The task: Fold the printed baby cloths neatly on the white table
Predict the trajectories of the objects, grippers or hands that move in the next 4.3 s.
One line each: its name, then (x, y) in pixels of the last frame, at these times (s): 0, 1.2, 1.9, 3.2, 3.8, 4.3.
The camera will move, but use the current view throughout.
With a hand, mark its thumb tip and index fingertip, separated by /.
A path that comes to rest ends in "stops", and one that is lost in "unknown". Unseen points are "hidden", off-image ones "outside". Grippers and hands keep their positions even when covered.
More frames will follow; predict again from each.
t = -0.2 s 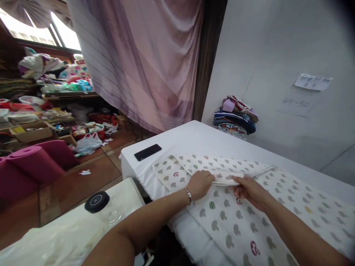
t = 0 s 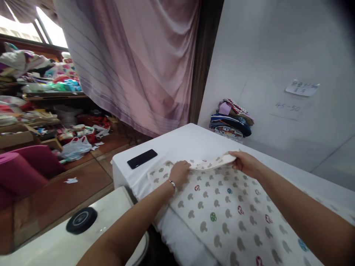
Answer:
cream mushroom-print baby cloth: (233, 198) (207, 170) (207, 169) (229, 172) (228, 175) (235, 183)
left hand: (189, 171)/(191, 169) (173, 156)/(173, 157) (173, 156)/(173, 157) (181, 160)/(182, 156) stops
right hand: (228, 153)/(225, 155) (205, 138)/(203, 138) (195, 144)/(192, 142) (192, 145)/(191, 140) (227, 149)/(225, 148) (251, 160)/(250, 159)

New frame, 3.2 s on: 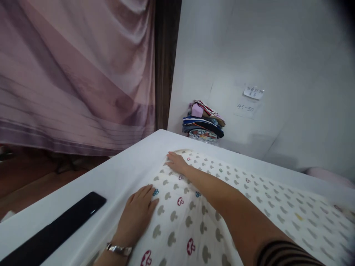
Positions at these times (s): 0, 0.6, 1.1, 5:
cream mushroom-print baby cloth: (227, 198) (228, 203) (232, 206) (225, 201)
right hand: (168, 163)/(166, 156) (211, 159)/(208, 158) (235, 166)/(233, 165) (213, 157)/(215, 157)

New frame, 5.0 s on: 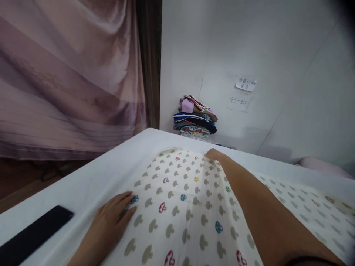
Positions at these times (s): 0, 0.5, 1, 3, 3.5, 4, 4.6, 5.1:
right hand: (204, 155)/(206, 155) (205, 155)/(205, 154) (206, 156)/(204, 156) (204, 155)/(202, 153) (199, 154)/(199, 154) unknown

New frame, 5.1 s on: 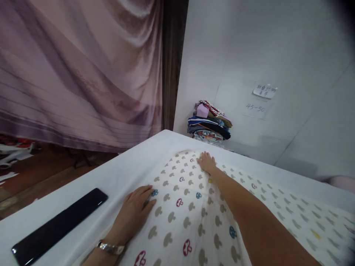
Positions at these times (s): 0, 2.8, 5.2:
cream mushroom-print baby cloth: (226, 203) (283, 254) (295, 254)
left hand: (154, 200)/(155, 189) (144, 243)/(138, 215) unknown
right hand: (198, 158)/(202, 153) outside unknown

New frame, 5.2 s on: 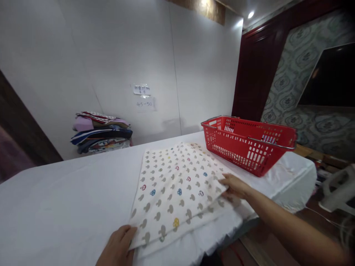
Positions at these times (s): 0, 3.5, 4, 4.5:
cream mushroom-print baby cloth: (176, 183) (179, 182) (158, 200) (139, 99)
right hand: (217, 181)/(216, 177) (243, 176)/(242, 169) (242, 170)/(241, 166) (188, 68)/(188, 63)

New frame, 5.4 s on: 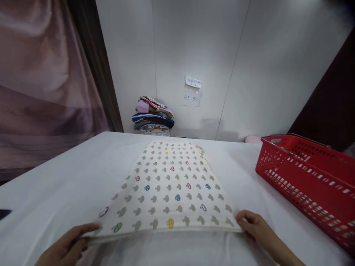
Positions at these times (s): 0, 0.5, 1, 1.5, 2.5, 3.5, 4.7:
cream mushroom-print baby cloth: (171, 181) (168, 188) (171, 189) (171, 187) (173, 181) (172, 181) (172, 177)
right hand: (238, 218)/(238, 221) (238, 237)/(235, 241) (240, 230)/(234, 230) (212, 175)/(211, 175) (207, 177)/(205, 173) (205, 182)/(195, 176) (213, 177)/(214, 178)

